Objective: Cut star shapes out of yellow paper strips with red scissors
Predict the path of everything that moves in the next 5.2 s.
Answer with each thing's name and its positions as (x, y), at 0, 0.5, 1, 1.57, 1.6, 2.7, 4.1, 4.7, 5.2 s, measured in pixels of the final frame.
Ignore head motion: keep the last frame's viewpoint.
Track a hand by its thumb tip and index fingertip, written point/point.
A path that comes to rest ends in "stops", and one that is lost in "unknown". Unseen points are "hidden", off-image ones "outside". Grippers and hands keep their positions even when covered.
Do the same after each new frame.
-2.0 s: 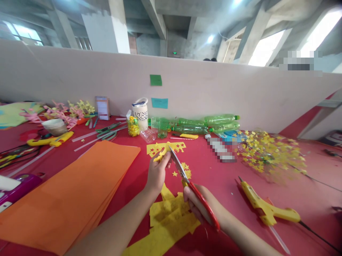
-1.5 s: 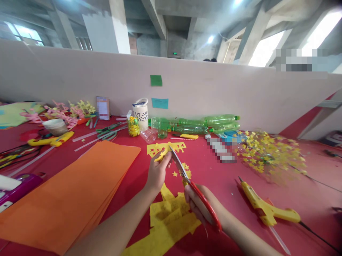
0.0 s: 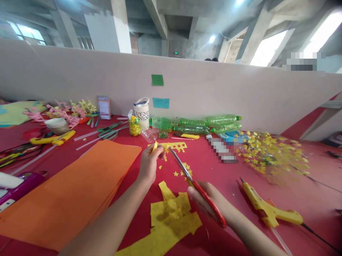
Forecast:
yellow paper strip with star cutouts: (160, 148) (162, 145) (170, 149) (158, 144) (159, 144) (161, 145) (161, 145) (161, 145) (160, 149)
left hand: (163, 147)/(163, 149) (160, 144)/(159, 146) (180, 156)/(183, 170) (166, 147)/(167, 156) (166, 147)/(167, 156) (165, 149)/(165, 156) (165, 149)/(164, 157) (169, 151)/(169, 160) (171, 152)/(171, 161)
right hand: (186, 188)/(200, 202) (189, 180)/(196, 198) (188, 179)/(195, 196) (182, 188)/(196, 200) (183, 188)/(195, 200) (188, 184)/(197, 203) (187, 186)/(198, 201) (189, 185)/(195, 200) (188, 184)/(191, 203)

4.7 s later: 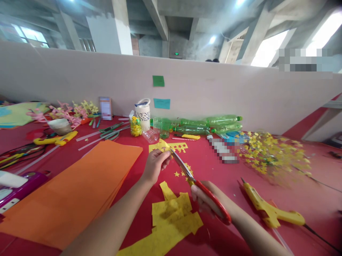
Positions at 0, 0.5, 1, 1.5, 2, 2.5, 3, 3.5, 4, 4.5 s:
yellow paper strip with star cutouts: (162, 146) (161, 150) (161, 150) (161, 149) (167, 148) (169, 153) (169, 155) (169, 157) stops

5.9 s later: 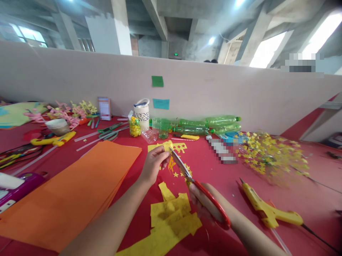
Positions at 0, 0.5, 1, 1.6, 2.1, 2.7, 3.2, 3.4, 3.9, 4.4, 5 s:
yellow paper strip with star cutouts: (170, 156) (170, 155) (175, 148) (178, 151) (179, 151) (179, 151) (177, 153) (175, 149) (172, 153) stops
right hand: (190, 183)/(196, 204) (188, 184)/(198, 205) (186, 185)/(196, 203) (185, 190)/(195, 203) (186, 186)/(195, 201) (185, 189)/(198, 202) (186, 188)/(198, 202) (188, 185)/(197, 202) (188, 184)/(197, 202) (186, 186)/(199, 202) (185, 185)/(197, 206)

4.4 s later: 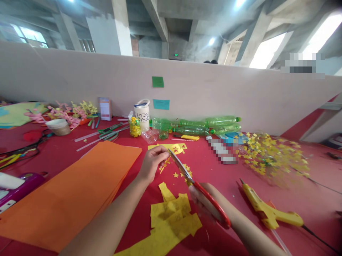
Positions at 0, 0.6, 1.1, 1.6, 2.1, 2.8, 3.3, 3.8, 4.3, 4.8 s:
red-handled scissors: (192, 183) (191, 183) (199, 170) (208, 165) (211, 162) (211, 163) (215, 166) (222, 165) (220, 166) (209, 166)
yellow paper strip with star cutouts: (171, 154) (171, 154) (164, 148) (168, 145) (171, 142) (156, 145) stops
plain yellow paper strip: (155, 242) (155, 242) (155, 242) (155, 242) (155, 242) (155, 242) (155, 242) (155, 242) (144, 231) (150, 227)
left hand: (169, 153)/(168, 158) (168, 153)/(167, 158) (169, 151)/(169, 154) (173, 159)/(176, 156) (166, 141)/(168, 136) (163, 149)/(162, 139) (167, 174)/(168, 167) (169, 207)/(176, 193) (170, 205)/(171, 197) (169, 194)/(173, 198)
right hand: (186, 186)/(199, 203) (185, 186)/(197, 207) (197, 173)/(200, 193) (203, 166)/(203, 183) (206, 164)/(206, 179) (206, 164)/(204, 177) (205, 168)/(208, 182) (208, 167)/(212, 179) (207, 168)/(210, 180) (200, 171)/(204, 181)

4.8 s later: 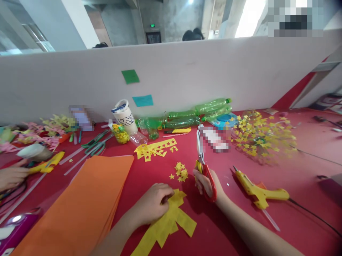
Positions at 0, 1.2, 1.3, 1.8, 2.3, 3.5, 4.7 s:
red-handled scissors: (202, 164) (191, 169) (193, 169) (197, 162) (192, 145) (176, 164) (174, 165)
plain yellow paper strip: (157, 228) (167, 201) (168, 199) (166, 186) (166, 173) (137, 165) (137, 166)
left hand: (167, 200)/(171, 204) (180, 173)/(183, 166) (183, 171)/(185, 165) (174, 171)/(179, 174) (182, 163)/(185, 169) (139, 137)/(141, 146) (141, 140)/(144, 148)
right hand: (194, 170)/(199, 180) (189, 184)/(196, 189) (191, 182)/(198, 189) (189, 174)/(201, 187) (182, 156)/(191, 163) (170, 176)/(182, 180) (168, 172)/(182, 183)

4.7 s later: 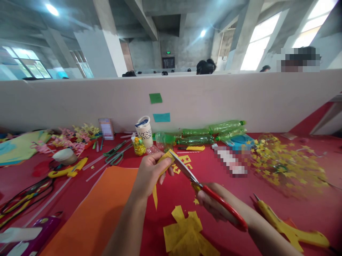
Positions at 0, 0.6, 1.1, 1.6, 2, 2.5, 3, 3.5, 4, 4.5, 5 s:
red-handled scissors: (200, 186) (200, 186) (198, 184) (199, 185) (199, 185) (200, 185) (201, 179) (208, 177) (197, 188) stops
plain yellow paper strip: (156, 181) (153, 181) (169, 167) (181, 180) (180, 183) (166, 178) (171, 174) (166, 150) (157, 152) (150, 151) (153, 151)
left hand: (171, 158)/(172, 165) (170, 159)/(170, 166) (172, 158)/(171, 168) (175, 159)/(180, 164) (174, 161)/(178, 165) (170, 159)/(171, 167) (163, 155)/(165, 159) (184, 158)/(184, 157) (168, 154)/(173, 167) (164, 152)/(168, 165) (164, 154)/(167, 167)
right hand: (197, 193)/(208, 207) (196, 194)/(210, 206) (195, 193)/(207, 204) (195, 194)/(208, 206) (195, 193)/(209, 206) (196, 194)/(212, 206) (196, 185)/(209, 199) (204, 180)/(213, 199) (187, 196)/(202, 204) (190, 195)/(204, 209) (195, 199)/(207, 214)

